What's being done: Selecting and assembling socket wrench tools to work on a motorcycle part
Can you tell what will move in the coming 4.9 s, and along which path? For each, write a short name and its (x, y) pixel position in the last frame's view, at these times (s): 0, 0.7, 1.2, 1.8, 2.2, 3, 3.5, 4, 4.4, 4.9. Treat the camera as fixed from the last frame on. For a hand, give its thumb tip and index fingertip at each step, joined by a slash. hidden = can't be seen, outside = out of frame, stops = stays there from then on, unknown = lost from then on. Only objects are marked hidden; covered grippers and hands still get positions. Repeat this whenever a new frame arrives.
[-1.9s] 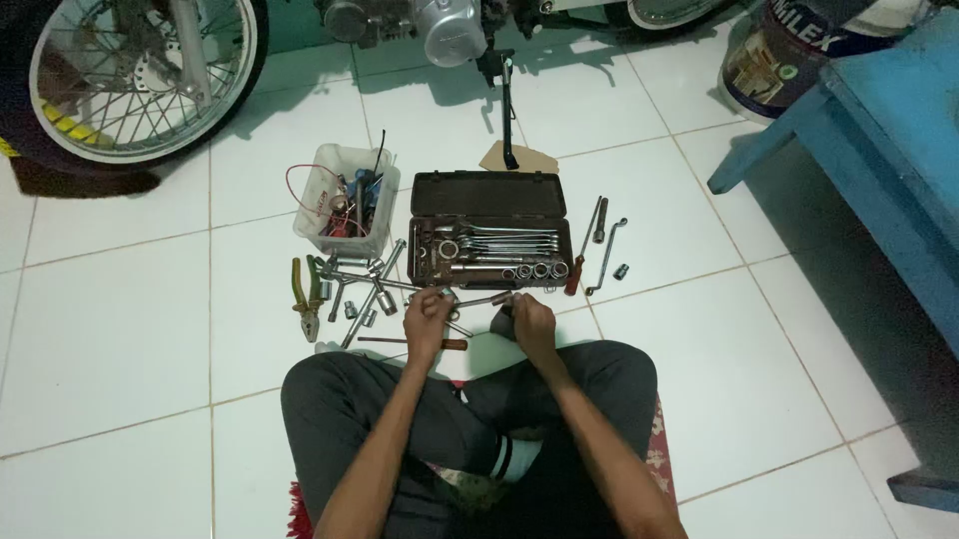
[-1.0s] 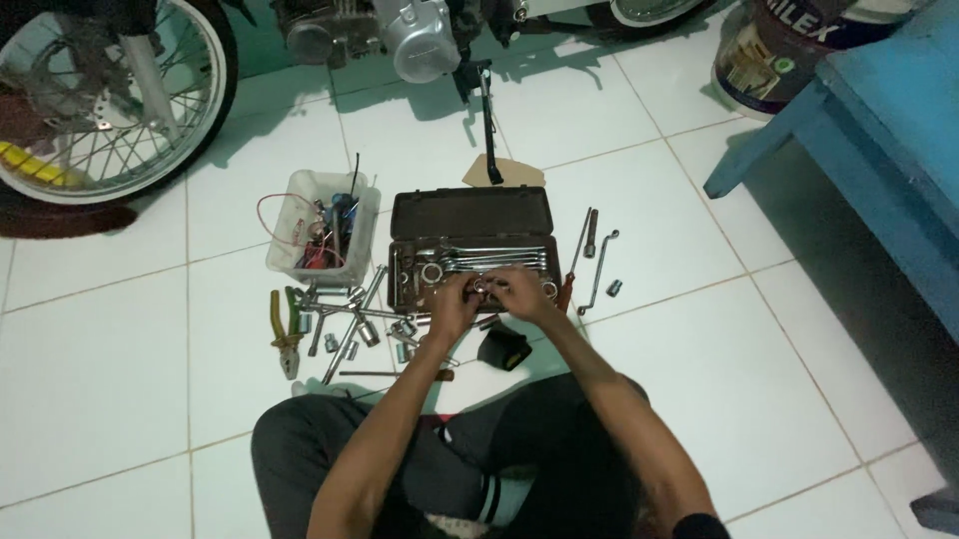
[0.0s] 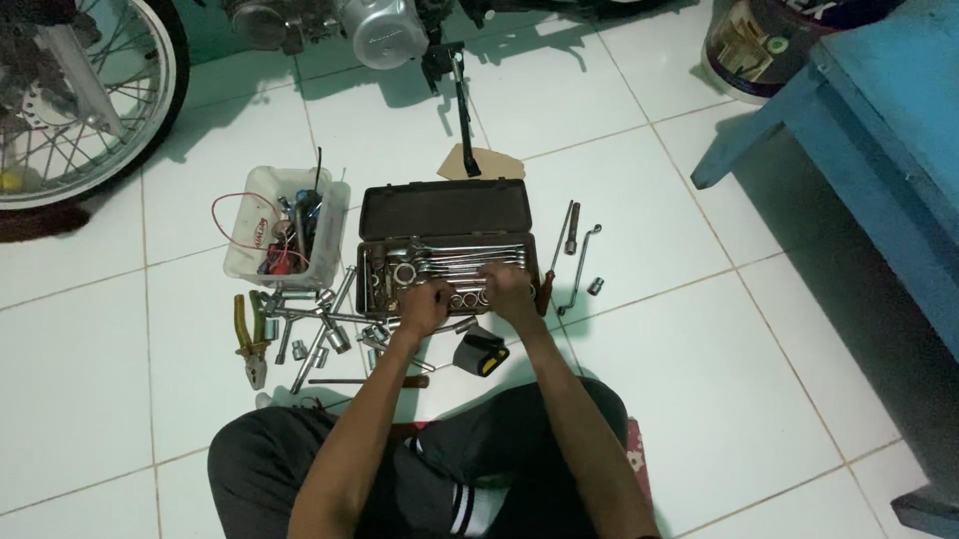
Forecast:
small chrome socket: hidden hidden hidden hidden hidden (384, 332) (408, 336) (413, 333) stops
left hand: (447, 294)/(454, 294) (446, 294)/(455, 293) (407, 306)/(411, 295) (370, 366)/(372, 363) (376, 357)/(378, 348) (368, 347)/(376, 329) (412, 351)/(408, 332) (408, 337)/(415, 328) stops
right hand: (483, 272)/(478, 270) (483, 295)/(481, 292) (481, 294)/(481, 287) (425, 356)/(417, 352) (404, 338)/(391, 331) (394, 338)/(390, 327) (410, 341)/(414, 321) stops

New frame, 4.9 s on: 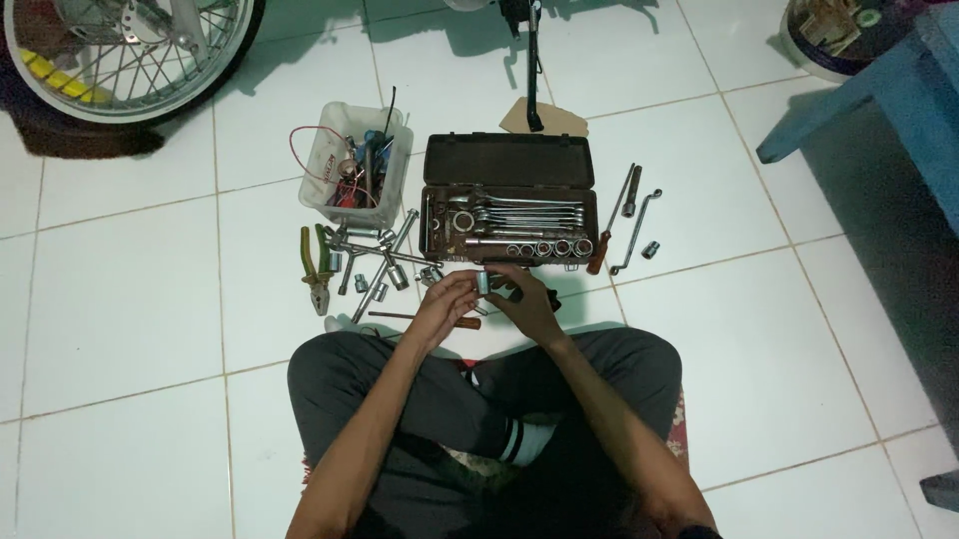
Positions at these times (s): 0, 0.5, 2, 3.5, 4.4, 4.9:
small chrome socket: (482, 283) (484, 285) (457, 281) (439, 296) (469, 318) (466, 305)
gray cloth with black and yellow trim: (553, 299) (553, 299) (524, 303) (545, 240) (493, 314) (491, 319)
left hand: (471, 285)/(476, 275) (476, 290)/(479, 275) (459, 287)/(451, 277) (439, 303)/(429, 280) (472, 324)/(464, 307) (465, 311)/(460, 295)
right hand: (482, 292)/(485, 265) (481, 296)/(481, 268) (524, 293)/(544, 285) (548, 256)/(556, 234) (491, 324)/(490, 298) (490, 331)/(487, 307)

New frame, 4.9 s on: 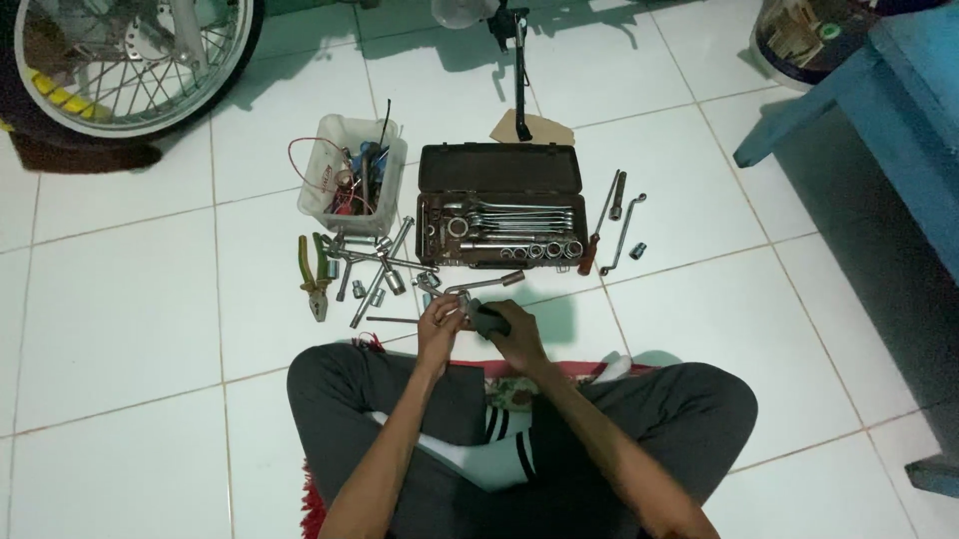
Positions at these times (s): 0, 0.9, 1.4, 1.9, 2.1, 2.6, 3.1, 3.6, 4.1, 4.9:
small chrome socket: (463, 304) (472, 299) (477, 302) (487, 267) (498, 248) (497, 252) (494, 254) (493, 269) stops
gray cloth with black and yellow trim: (487, 317) (496, 304) (499, 303) (511, 268) (525, 251) (525, 261) (520, 266) (517, 275) (512, 278) (521, 273)
left hand: (462, 309)/(456, 295) (475, 307)/(470, 294) (478, 310)/(471, 297) (490, 273)/(476, 257) (497, 253)/(488, 239) (497, 262)/(487, 246) (497, 264)/(486, 248) (495, 282)/(503, 261) (488, 277)/(491, 260) (491, 271)/(482, 257)
right hand: (486, 328)/(483, 305) (499, 312)/(500, 290) (500, 311)/(498, 289) (513, 272)/(512, 246) (530, 264)/(527, 234) (531, 277)/(528, 248) (529, 282)/(520, 252) (525, 279)/(512, 262) (525, 285)/(512, 270) (530, 286)/(518, 258)

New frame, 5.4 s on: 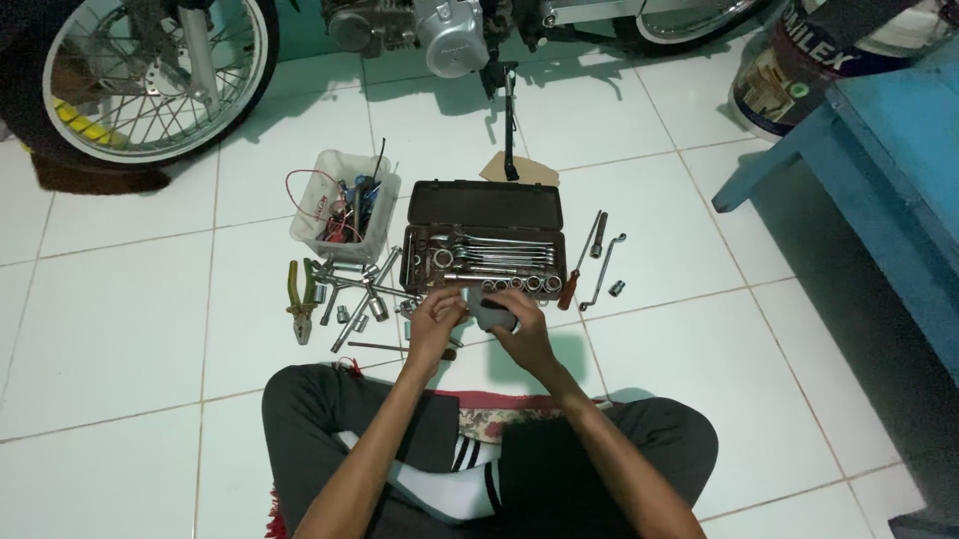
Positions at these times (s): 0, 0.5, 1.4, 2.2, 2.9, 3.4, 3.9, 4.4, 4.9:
left hand: (465, 307)/(458, 289) (472, 313)/(464, 294) (474, 317)/(463, 300) (476, 316)/(466, 301) (467, 312)/(460, 298) (469, 316)/(461, 299) (463, 324)/(466, 304) (464, 326)/(468, 307) (465, 314)/(461, 296)

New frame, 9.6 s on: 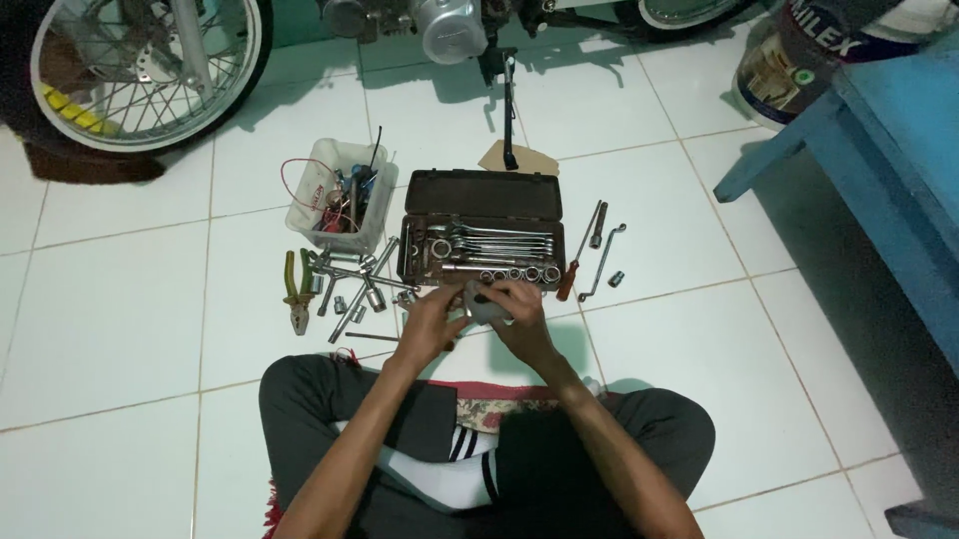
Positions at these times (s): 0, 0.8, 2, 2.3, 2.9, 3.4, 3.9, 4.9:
left hand: (470, 321)/(468, 287) (467, 316)/(466, 287) (464, 303)/(453, 279) (463, 299)/(453, 282) (472, 307)/(465, 286) (461, 320)/(464, 300) (468, 321)/(470, 303) (471, 305)/(463, 285)

